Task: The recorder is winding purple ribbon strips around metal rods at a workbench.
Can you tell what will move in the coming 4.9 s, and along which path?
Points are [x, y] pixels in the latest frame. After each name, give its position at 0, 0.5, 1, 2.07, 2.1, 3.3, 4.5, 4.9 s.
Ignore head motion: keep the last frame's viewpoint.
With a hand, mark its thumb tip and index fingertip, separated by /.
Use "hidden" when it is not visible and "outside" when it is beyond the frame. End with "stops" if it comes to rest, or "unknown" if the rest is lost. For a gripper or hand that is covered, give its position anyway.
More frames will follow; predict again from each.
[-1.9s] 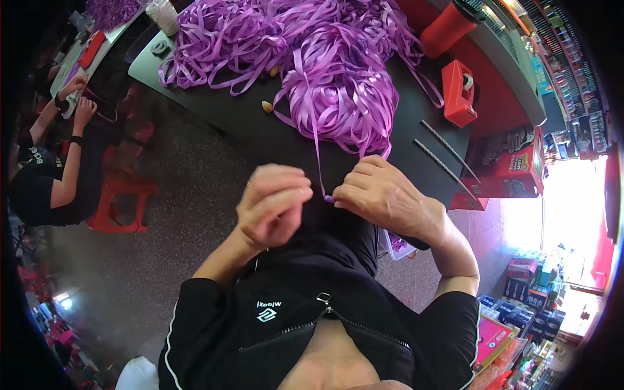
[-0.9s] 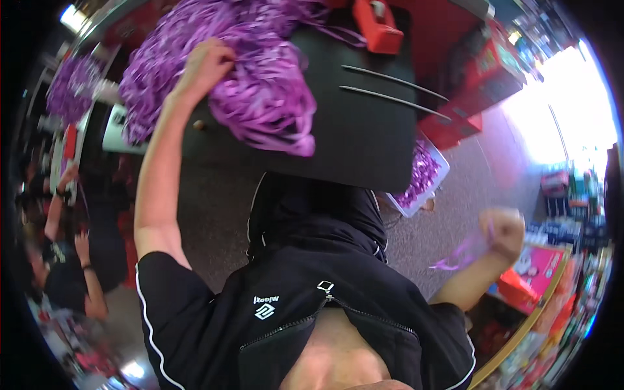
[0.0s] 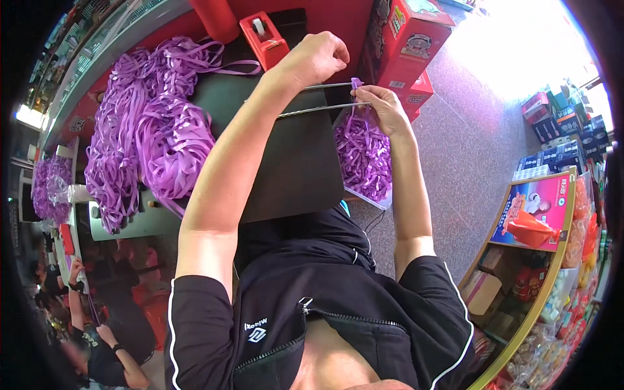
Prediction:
purple ribbon strip: [356, 92] [354, 87] [338, 102] [337, 106] [337, 107] [337, 109] [334, 122] [339, 133]
left hand: [343, 64]/[345, 59] [349, 60]/[351, 57] [345, 79]/[344, 75] [339, 83]/[337, 83] stops
right hand: [359, 91]/[352, 94] [357, 92]/[352, 95] [346, 94]/[339, 96] [340, 96]/[339, 89] [339, 97]/[339, 90] [347, 124]/[341, 123] [337, 162]/[338, 159] [344, 188]/[342, 183]

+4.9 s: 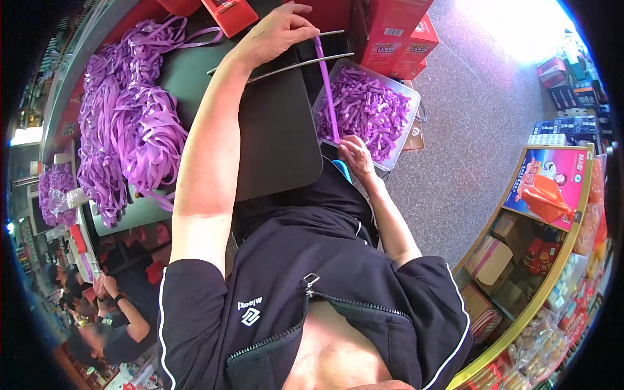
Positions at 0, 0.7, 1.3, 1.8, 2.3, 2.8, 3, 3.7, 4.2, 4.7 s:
purple ribbon strip: [328, 90] [344, 131] [346, 127] [371, 101] [327, 6] [327, 38] [337, 51] [337, 79] [321, 21] [335, 49]
left hand: [314, 32]/[314, 31] [326, 28]/[322, 27] [327, 29]/[323, 29] [329, 32]/[325, 30] [320, 36]/[324, 34] [308, 47]/[314, 37] [312, 41]/[318, 31] stops
right hand: [341, 149]/[339, 144] [353, 231]/[352, 228] [361, 221]/[359, 211] [405, 219]/[410, 184] outside outside [331, 38]/[322, 35] [397, 153]/[378, 121] outside [340, 40]/[329, 33]

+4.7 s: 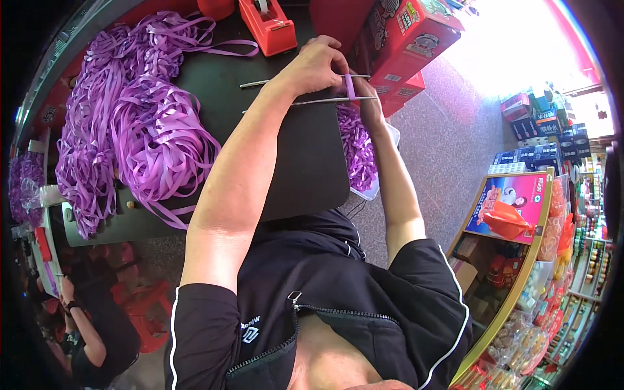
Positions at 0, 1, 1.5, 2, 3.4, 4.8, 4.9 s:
left hand: [335, 78]/[343, 70] [355, 87]/[353, 90] [316, 55]/[336, 63] [321, 55]/[351, 63] [315, 54]/[354, 50] [308, 57]/[349, 52] [308, 57]/[350, 52]
right hand: [354, 80]/[342, 71] [375, 83]/[366, 78] [381, 80]/[383, 69] outside/[295, 10] [297, 23]/[297, 30] stops

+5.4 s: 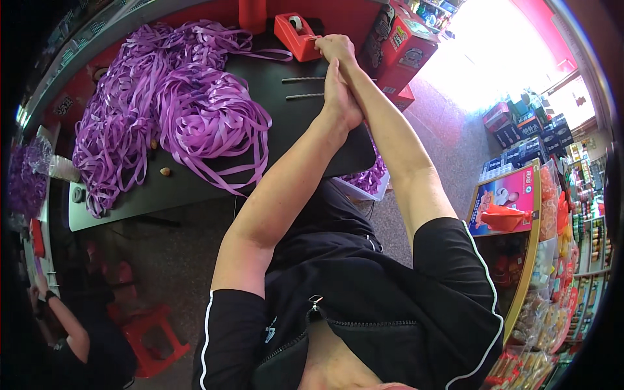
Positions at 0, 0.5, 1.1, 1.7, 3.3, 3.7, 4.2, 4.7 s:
small piece of clear tape: [314, 38] [360, 54] [367, 78] [368, 73] hidden hidden [367, 89] [370, 88]
left hand: [330, 61]/[363, 65] [352, 69]/[359, 72] [358, 75]/[355, 74] [355, 69]/[356, 71] [340, 73]/[355, 72] stops
right hand: [315, 42]/[317, 47] [371, 50]/[362, 59] [372, 75]/[363, 85] [377, 75]/[369, 75] [364, 96]/[346, 89] [361, 94]/[350, 94] [377, 84]/[365, 91] [382, 83]/[377, 92]

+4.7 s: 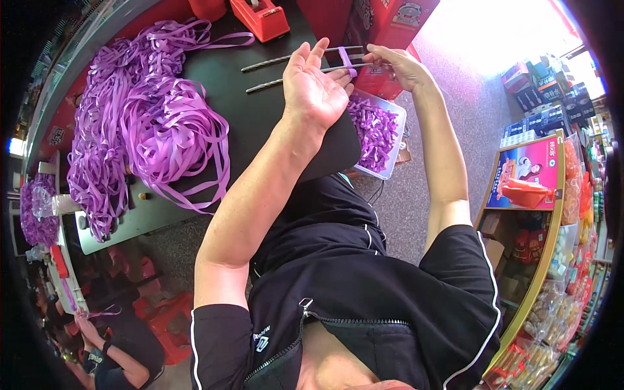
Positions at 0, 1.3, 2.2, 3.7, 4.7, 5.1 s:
right hand: [371, 49]/[368, 60] [370, 50]/[366, 59] [338, 59]/[330, 62] [353, 53]/[357, 52] [349, 56]/[347, 62] [370, 32]/[366, 40]

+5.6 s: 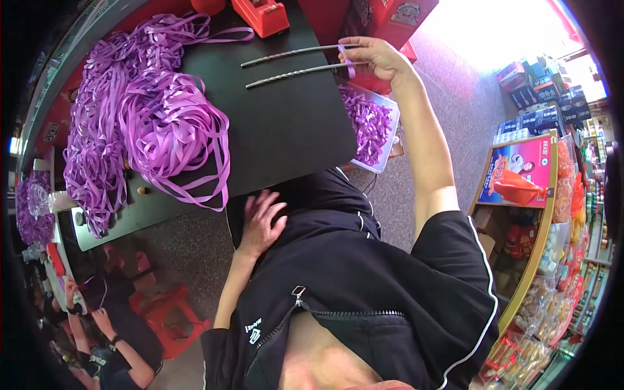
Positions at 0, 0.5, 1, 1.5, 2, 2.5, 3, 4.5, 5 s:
purple ribbon strip: hidden hidden hidden hidden [161, 99] [164, 141] [382, 201] [340, 58] [336, 67]
left hand: [283, 220]/[285, 208] [266, 215]/[266, 208] [263, 212]/[263, 209] [261, 208]/[251, 197] [261, 208]/[251, 195] [261, 208]/[250, 196] [286, 222]/[280, 206] [340, 47]/[335, 44] [335, 46]/[331, 45]
right hand: [347, 53]/[341, 44] [344, 46]/[340, 46] [381, 87]/[387, 80] [350, 25]/[338, 16] [163, 93]/[162, 88] [171, 142]/[167, 134] [439, 154]/[437, 152] [344, 56]/[338, 57] [337, 59]/[332, 52]

